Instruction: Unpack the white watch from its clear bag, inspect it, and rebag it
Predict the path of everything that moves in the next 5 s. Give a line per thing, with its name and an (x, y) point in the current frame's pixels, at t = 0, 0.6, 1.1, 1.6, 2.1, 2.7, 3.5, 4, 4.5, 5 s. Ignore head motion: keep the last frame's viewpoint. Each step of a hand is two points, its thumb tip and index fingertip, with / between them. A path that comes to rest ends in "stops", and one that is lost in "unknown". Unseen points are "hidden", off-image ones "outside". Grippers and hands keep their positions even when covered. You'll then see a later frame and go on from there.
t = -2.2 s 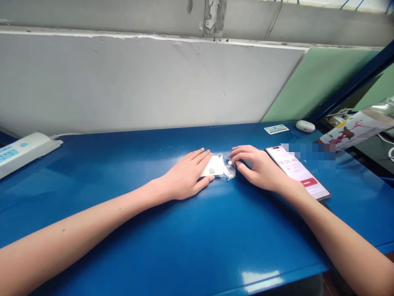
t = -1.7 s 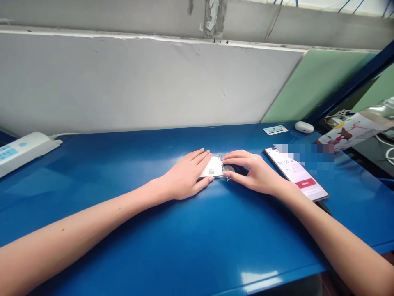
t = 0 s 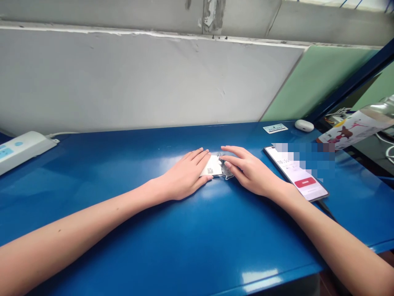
clear plastic bag with white label: (213, 166) (218, 166) (225, 154) (226, 166) (222, 173) (222, 173) (222, 174) (223, 173) (221, 173) (219, 171)
white wristwatch: hidden hidden (228, 150) (227, 159) (222, 164) (222, 165) (222, 165) (221, 164) (218, 165) (217, 165)
left hand: (212, 177)/(212, 156) (212, 175)/(216, 156) (210, 174)/(213, 154) (216, 188)/(212, 141) (215, 192)/(215, 150) (217, 191)/(215, 151) (216, 189)/(216, 151) (216, 189)/(217, 154) (217, 189)/(216, 154) (217, 187)/(213, 156)
right hand: (228, 165)/(218, 159) (236, 159)/(229, 158) (245, 146)/(243, 146) (237, 146)/(234, 147) (231, 154)/(226, 151) (233, 155)/(226, 152) (232, 156)/(226, 151) (232, 154)/(227, 151) (226, 170)/(220, 153) unknown

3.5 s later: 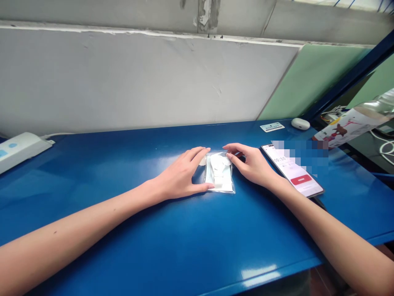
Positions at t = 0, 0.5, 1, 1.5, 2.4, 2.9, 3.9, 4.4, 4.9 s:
left hand: (213, 188)/(212, 150) (213, 188)/(214, 153) (214, 188)/(213, 154) (214, 186)/(210, 155) (206, 169)/(208, 151) (203, 168)/(208, 157) (199, 159)/(198, 156) (212, 191)/(212, 154) (211, 191)/(210, 154)
right hand: (228, 155)/(223, 150) (229, 153)/(223, 150) (222, 169)/(217, 152) unknown

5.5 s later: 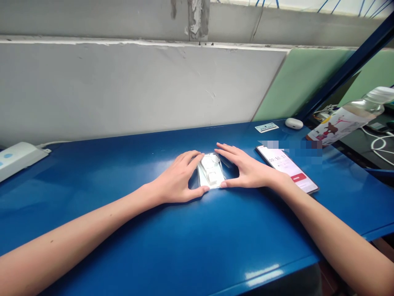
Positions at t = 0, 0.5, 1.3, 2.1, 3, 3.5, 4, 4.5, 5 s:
clear plastic bag with white label: (211, 171) (208, 165) (208, 168) (209, 169) (206, 163) (210, 165) (209, 168) stops
left hand: (207, 188)/(207, 156) (198, 173)/(201, 151) (204, 181)/(202, 157) (207, 185)/(201, 160) (204, 170)/(203, 158) (205, 178)/(204, 155) (206, 181)/(200, 158) stops
right hand: (222, 188)/(213, 150) (222, 169)/(218, 151) (223, 179)/(216, 152) (225, 181)/(217, 152) (225, 163)/(217, 159) (224, 159)/(218, 149) (224, 180)/(217, 153) (222, 182)/(216, 155) (215, 171)/(211, 158)

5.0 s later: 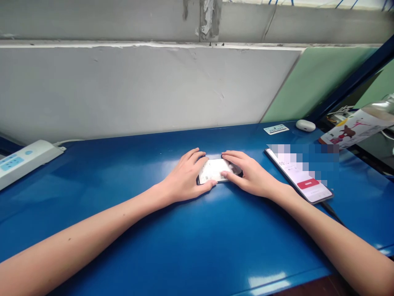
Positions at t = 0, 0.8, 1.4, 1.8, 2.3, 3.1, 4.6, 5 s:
clear plastic bag with white label: (215, 170) (214, 170) (213, 170) (213, 170) (214, 170) (214, 169) (200, 166) (200, 166)
white wristwatch: hidden hidden hidden hidden (232, 166) (236, 166) (235, 155) (230, 148)
left hand: (214, 184)/(209, 161) (210, 183)/(208, 162) (213, 182)/(208, 161) (212, 182)/(208, 162) (212, 180)/(207, 161) (212, 181)/(207, 162) (207, 168)/(207, 141) (215, 171)/(222, 166)
right hand: (224, 173)/(219, 159) (238, 164)/(227, 166) (231, 172)/(224, 165) (229, 173)/(223, 168) (238, 169)/(234, 167) (233, 173)/(235, 164) (236, 159)/(230, 151) (225, 153)/(232, 143)

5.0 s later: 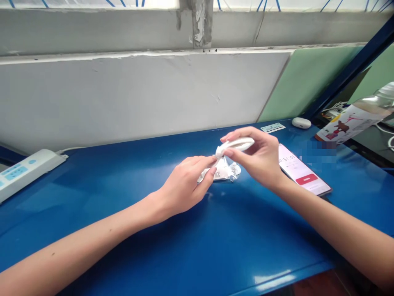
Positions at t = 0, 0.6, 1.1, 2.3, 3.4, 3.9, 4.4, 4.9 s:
white wristwatch: (227, 148) (203, 140) (208, 144) (208, 143) (208, 137) (221, 128) (208, 137) (214, 147)
left hand: (213, 171)/(220, 166) (221, 161)/(237, 175) (224, 166)/(236, 180) (223, 166)/(236, 176) (222, 167)/(232, 172) (223, 166)/(232, 162) (219, 157)/(216, 145) (230, 164)/(231, 170)
right hand: (221, 152)/(228, 142) (205, 117)/(183, 133) (206, 127)/(186, 145) (211, 129)/(189, 143) (206, 131)/(191, 137) (227, 119)/(210, 115) (205, 131)/(202, 135) (210, 125)/(194, 132)

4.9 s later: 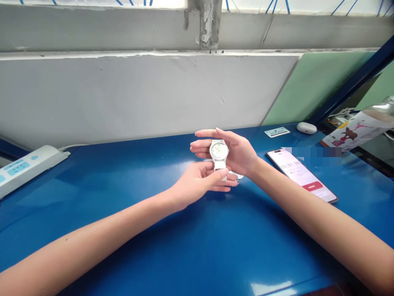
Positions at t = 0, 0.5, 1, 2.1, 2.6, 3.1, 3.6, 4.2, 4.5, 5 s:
clear plastic bag with white label: (229, 175) (229, 175) (229, 175) (229, 175) (218, 173) stops
white wristwatch: (219, 150) (213, 146) (215, 143) (211, 152) (236, 155) (231, 161) (223, 165) hidden hidden hidden
left hand: (235, 169)/(235, 174) (224, 160)/(225, 166) (222, 157)/(223, 166) (206, 158)/(212, 148) (216, 187)/(215, 165) (211, 179)/(211, 164) (211, 180)/(211, 166) (213, 182)/(213, 161) stops
right hand: (215, 128)/(198, 134) (221, 121)/(200, 133) (225, 119)/(205, 128) (217, 151)/(212, 147) (246, 149)/(238, 143) (240, 157)/(229, 153) (230, 162)/(234, 164) (232, 164)/(223, 157) (238, 161)/(232, 163) (226, 174)/(222, 175)

